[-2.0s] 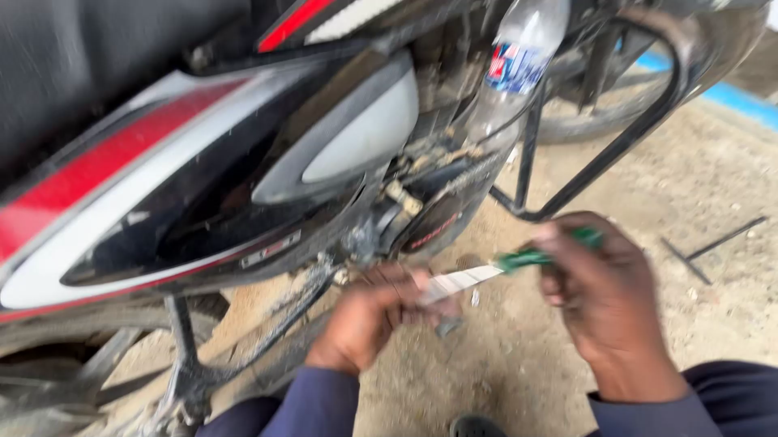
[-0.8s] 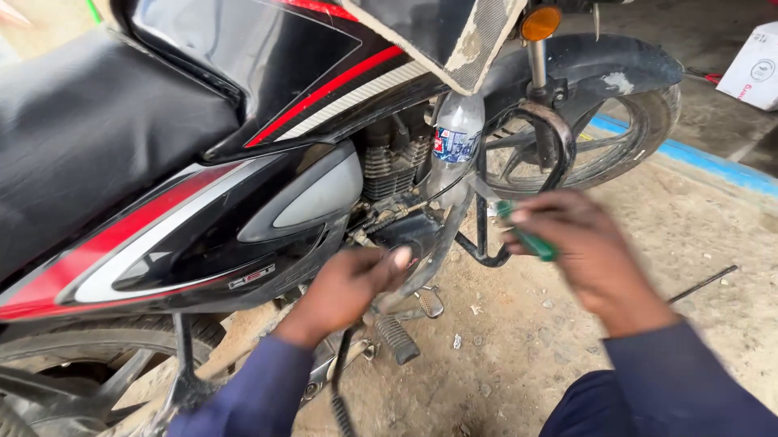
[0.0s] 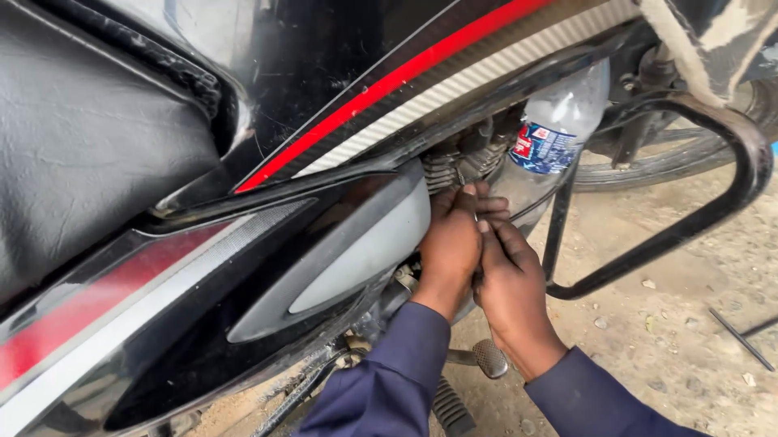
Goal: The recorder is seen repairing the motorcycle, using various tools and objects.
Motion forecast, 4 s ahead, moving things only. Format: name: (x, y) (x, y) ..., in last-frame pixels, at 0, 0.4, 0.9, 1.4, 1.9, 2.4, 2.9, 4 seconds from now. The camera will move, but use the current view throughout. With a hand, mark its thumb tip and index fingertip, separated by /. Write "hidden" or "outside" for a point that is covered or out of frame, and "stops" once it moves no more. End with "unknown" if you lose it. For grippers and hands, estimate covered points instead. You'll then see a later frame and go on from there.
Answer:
green-handled screwdriver: (469, 204) (484, 209) (482, 207) (519, 230) (581, 253) (559, 166) (554, 175) (610, 226)
black spark plug cap: (477, 138) (477, 138) (477, 138) (477, 138) (477, 138) (484, 161) (476, 171) (454, 141)
left hand: (467, 187)/(486, 187) (478, 181)/(501, 188) (479, 191)/(498, 198) (514, 189)/(520, 209) (498, 207)/(486, 169) (465, 177)/(503, 168) (468, 191)/(479, 175) (502, 239)/(498, 251)
right hand: (485, 228)/(468, 229) (500, 229)/(483, 216) (498, 234)/(482, 218) (525, 245)/(506, 236) (539, 230)/(537, 253) (502, 155)/(508, 140) (496, 165)/(495, 156) (549, 219)/(567, 242)

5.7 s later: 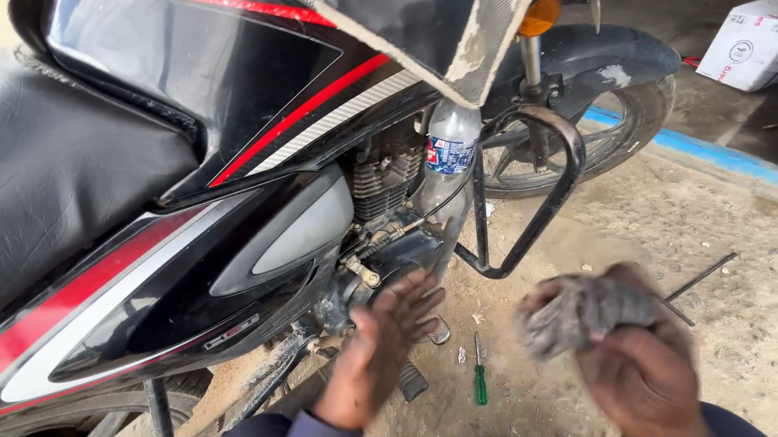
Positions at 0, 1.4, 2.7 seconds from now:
dirty grey rag: hidden (427, 426) (493, 335)
left hand: (383, 316)/(430, 278) (412, 410)/(405, 269) unknown

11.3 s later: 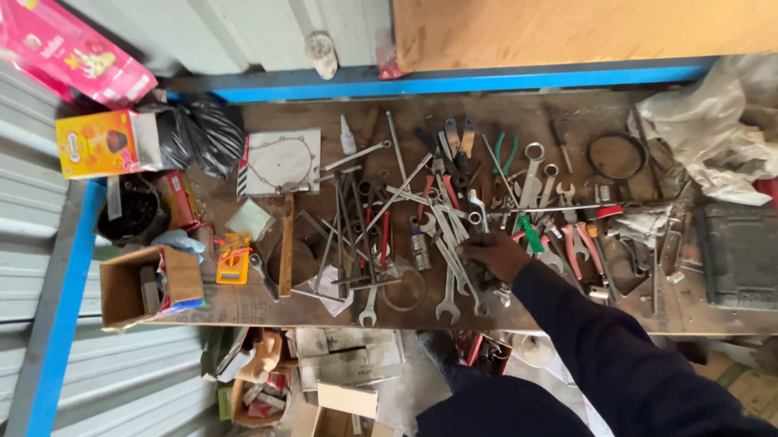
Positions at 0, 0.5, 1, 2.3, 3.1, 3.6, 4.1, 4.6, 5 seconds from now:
dirty grey rag: (481, 272) (500, 374) hidden hidden hidden hidden hidden hidden hidden
offset ring spanner: (452, 257) (436, 316) outside outside outside outside outside outside outside
steel combination spanner: hidden (430, 202) (430, 202) (430, 202) (430, 202) (430, 202) (430, 202) (422, 209) (452, 215)
right hand: (462, 252)/(462, 253) (490, 331)/(479, 324) outside outside outside outside outside outside outside

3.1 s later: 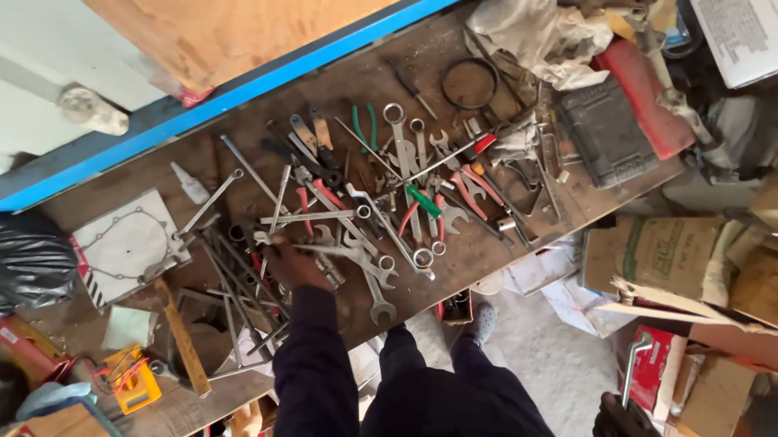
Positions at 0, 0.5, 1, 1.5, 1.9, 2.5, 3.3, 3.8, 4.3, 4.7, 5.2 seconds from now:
offset ring spanner: (628, 382) (619, 374) (601, 355) (592, 353) (592, 371) (571, 371) (584, 394) (595, 390) (594, 346) (569, 321) (537, 311)
long double-ended ring spanner: (391, 231) (390, 221) (382, 231) (378, 221) stops
steel combination spanner: (314, 217) (314, 217) (314, 217) (315, 231) (349, 221) stops
open-ended steel spanner: hidden hidden hidden hidden hidden hidden hidden hidden (357, 258) (279, 344) (219, 339)
left hand: (285, 233)/(287, 229) (402, 234)/(391, 241) (391, 242)/(392, 247) (376, 234)/(378, 232) (310, 223)/(306, 229) (374, 237)/(379, 242) (399, 212)/(394, 221) (401, 211)/(393, 220) (359, 236)/(359, 239) (265, 325)/(275, 320) (231, 343)/(224, 352)
right hand: (604, 398)/(619, 420) (598, 389)/(612, 408) (583, 376)/(593, 392) (572, 372)/(587, 388) (571, 390)/(586, 410) (556, 389)/(556, 400) (565, 410)/(567, 419) (577, 404)/(577, 416) (578, 363)/(589, 379) (552, 343)/(564, 358) (519, 334)/(536, 351)

